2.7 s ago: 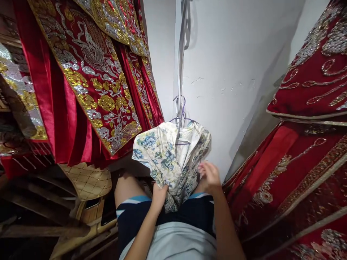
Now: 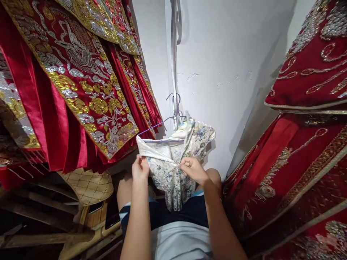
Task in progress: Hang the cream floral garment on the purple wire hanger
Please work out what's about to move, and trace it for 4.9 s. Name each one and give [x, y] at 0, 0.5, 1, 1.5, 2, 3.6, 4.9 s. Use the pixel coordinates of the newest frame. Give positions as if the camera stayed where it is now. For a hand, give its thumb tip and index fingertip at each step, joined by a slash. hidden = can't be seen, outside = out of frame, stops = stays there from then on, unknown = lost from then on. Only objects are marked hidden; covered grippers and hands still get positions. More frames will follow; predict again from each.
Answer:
cream floral garment: [175, 162] [180, 188] [189, 200] [172, 173] [175, 170] [184, 159] [141, 160]
purple wire hanger: [171, 124] [171, 124] [171, 124] [171, 124] [171, 124] [179, 119] hidden

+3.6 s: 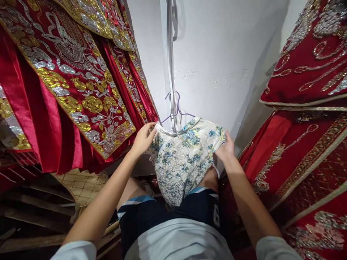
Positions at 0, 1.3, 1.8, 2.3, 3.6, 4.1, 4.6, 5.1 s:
cream floral garment: [182, 157] [138, 160] [172, 156] [180, 162] [170, 156] stops
right hand: [228, 127]/[217, 128] [187, 157]/[186, 145] [214, 158]/[212, 149] [214, 161]/[214, 156] [176, 180]/[174, 185] [175, 180]/[172, 185] [177, 175]/[172, 179] [176, 160]/[171, 164]

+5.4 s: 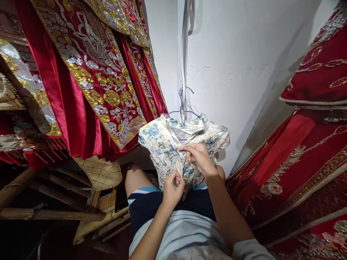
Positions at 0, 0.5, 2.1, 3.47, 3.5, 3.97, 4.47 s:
cream floral garment: [181, 150] [182, 151] [179, 150] [183, 183] [186, 180] [182, 161] [180, 162]
left hand: [182, 179]/[181, 182] [185, 182]/[183, 184] [140, 138]/[140, 140] [182, 169]/[184, 167] [182, 173]/[182, 173] [155, 163]/[151, 163] [155, 147]/[153, 148]
right hand: [183, 147]/[178, 149] [185, 134]/[181, 137] [189, 150]/[186, 156] [182, 164]/[181, 158] [185, 159]/[184, 155] [194, 131]/[190, 125] [195, 133]/[198, 137]

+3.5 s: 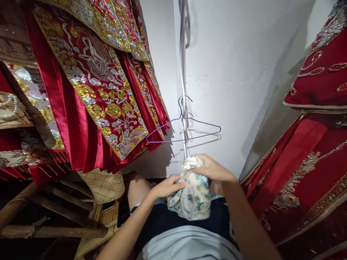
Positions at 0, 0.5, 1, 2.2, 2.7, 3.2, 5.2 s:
cream floral garment: [191, 191] [186, 170] [183, 171] [198, 162] [187, 161] [186, 161] [190, 155]
purple wire hanger: [183, 129] [183, 129] [183, 129] [186, 119] [185, 120] [166, 120] [201, 109]
left hand: [186, 184]/[186, 184] [157, 172]/[153, 173] [157, 156]/[155, 157] [160, 121]/[165, 128] [163, 125]/[164, 128] [163, 117]/[158, 127] [152, 140]/[163, 141]
right hand: [189, 169]/[187, 165] [197, 138]/[193, 132] [198, 139]/[202, 144] unknown

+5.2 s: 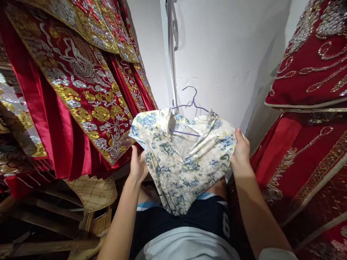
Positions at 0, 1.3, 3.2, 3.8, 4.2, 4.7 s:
cream floral garment: [182, 157] [171, 158] [182, 166] [182, 192] [194, 191] [171, 173]
purple wire hanger: [191, 112] [172, 131] stops
left hand: [143, 144]/[155, 144] [177, 182]/[173, 177] [152, 156]/[152, 163] [186, 163]/[189, 161] [181, 191]/[169, 196] [146, 165]/[143, 167]
right hand: [236, 128]/[232, 132] [176, 178]/[180, 184] [187, 169]/[190, 174] [189, 158]/[176, 171] [203, 185]/[196, 179] [184, 141]/[184, 142]

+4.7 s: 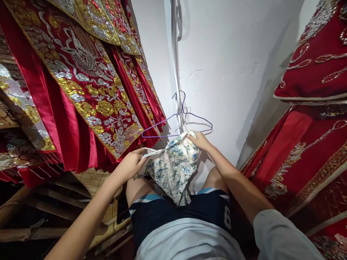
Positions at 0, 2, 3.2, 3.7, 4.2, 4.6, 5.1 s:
cream floral garment: [175, 166] [185, 158] hidden [175, 160] [168, 157] [175, 156] [176, 153]
left hand: [150, 158]/[147, 160] [156, 125]/[158, 124] unknown
right hand: [187, 135]/[186, 136] [226, 127]/[212, 132] [246, 175]/[220, 178] [208, 165]/[201, 171] [182, 171]/[183, 178] [184, 175]/[185, 181] [178, 141]/[179, 147]

